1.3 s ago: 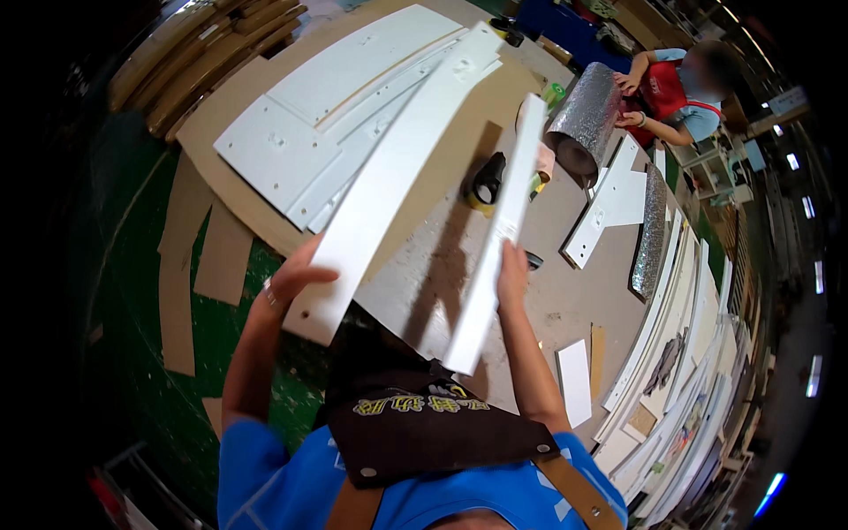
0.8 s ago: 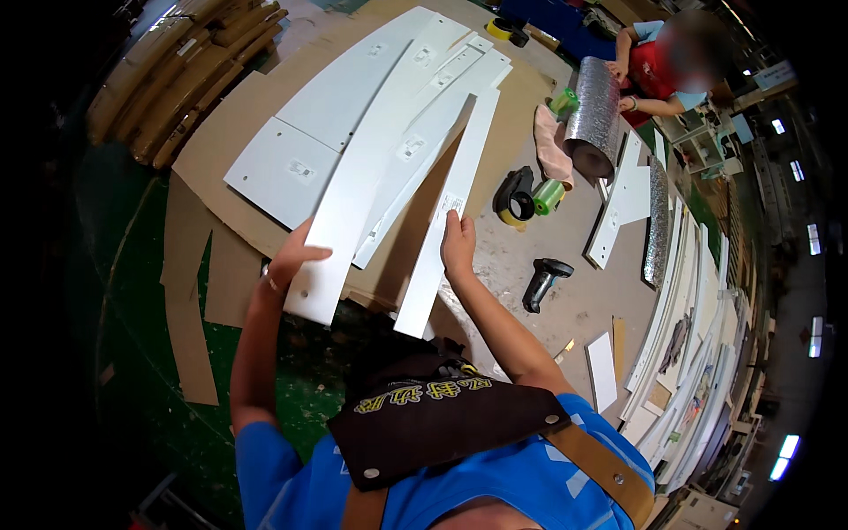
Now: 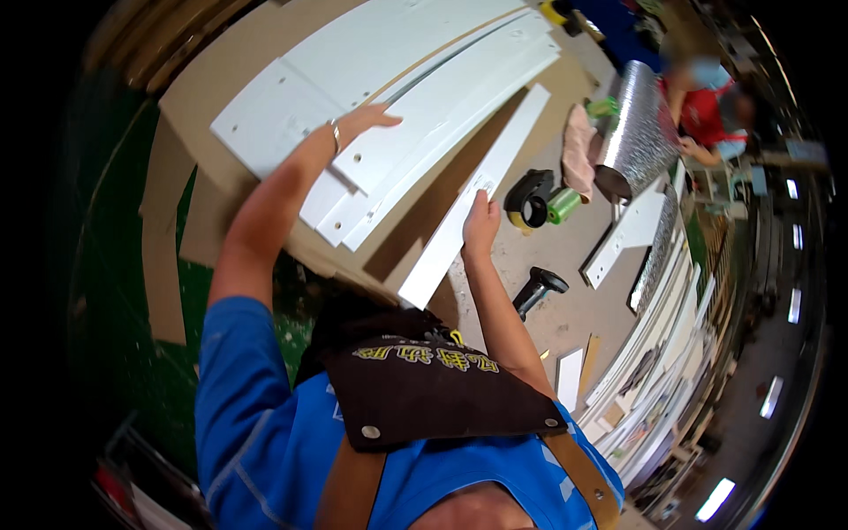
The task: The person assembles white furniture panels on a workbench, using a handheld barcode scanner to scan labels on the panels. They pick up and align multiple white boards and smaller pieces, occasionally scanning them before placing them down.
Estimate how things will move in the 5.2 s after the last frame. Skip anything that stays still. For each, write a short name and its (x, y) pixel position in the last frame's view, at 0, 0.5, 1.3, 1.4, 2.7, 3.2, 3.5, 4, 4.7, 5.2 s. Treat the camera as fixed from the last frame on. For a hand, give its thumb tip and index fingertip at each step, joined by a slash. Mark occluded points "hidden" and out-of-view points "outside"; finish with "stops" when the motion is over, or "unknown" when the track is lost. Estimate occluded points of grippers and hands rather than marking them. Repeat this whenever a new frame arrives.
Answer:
wide white board: (444, 95) (429, 97) (444, 102) (447, 104) (433, 144) (433, 144) (466, 101) (434, 129) (450, 114) (450, 114)
narrow white strip: (477, 192) (470, 188) (488, 193) (489, 193) (470, 88) (465, 70) (450, 69) (440, 74) stops
left hand: (399, 122)/(393, 110) (337, 90)/(337, 69) (395, 147)/(401, 107) (396, 156)/(401, 116) (279, 97)/(252, 74) (278, 99)/(252, 76) (280, 97)/(255, 74) (317, 58)/(296, 41) (255, 168)/(235, 164) (283, 179)/(268, 172)
right hand: (482, 193)/(473, 196) (473, 197)/(467, 200) (481, 208)/(476, 204) (482, 209)/(477, 205) (477, 86)/(473, 96) (427, 101)/(452, 84) (406, 109)/(430, 87) (427, 135)/(459, 124) (534, 193)/(553, 189) (528, 279)/(560, 283)

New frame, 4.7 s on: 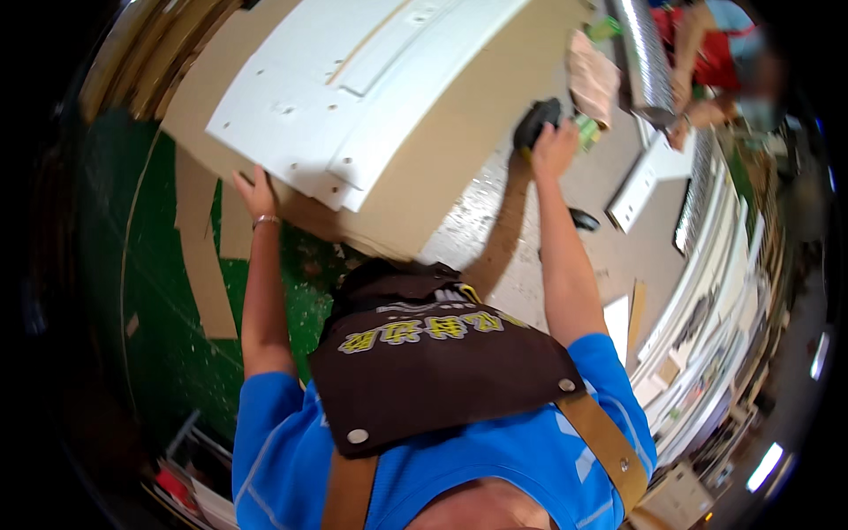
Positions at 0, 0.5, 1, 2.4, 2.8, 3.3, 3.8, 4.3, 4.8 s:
black handheld barcode scanner: (583, 220) (564, 220) (406, 123) (282, 93) (325, 41) outside outside (441, 7) outside
left hand: (257, 159)/(240, 160) (286, 163)/(274, 160) (238, 116)/(242, 112) (276, 72)/(271, 58) (272, 75)/(266, 60) (273, 78)/(270, 61) stops
right hand: (545, 127)/(565, 120) (555, 220)/(590, 220) (438, 143)/(432, 147) (315, 104)/(316, 124) (362, 51)/(349, 69) outside outside (468, 9)/(454, 28) outside

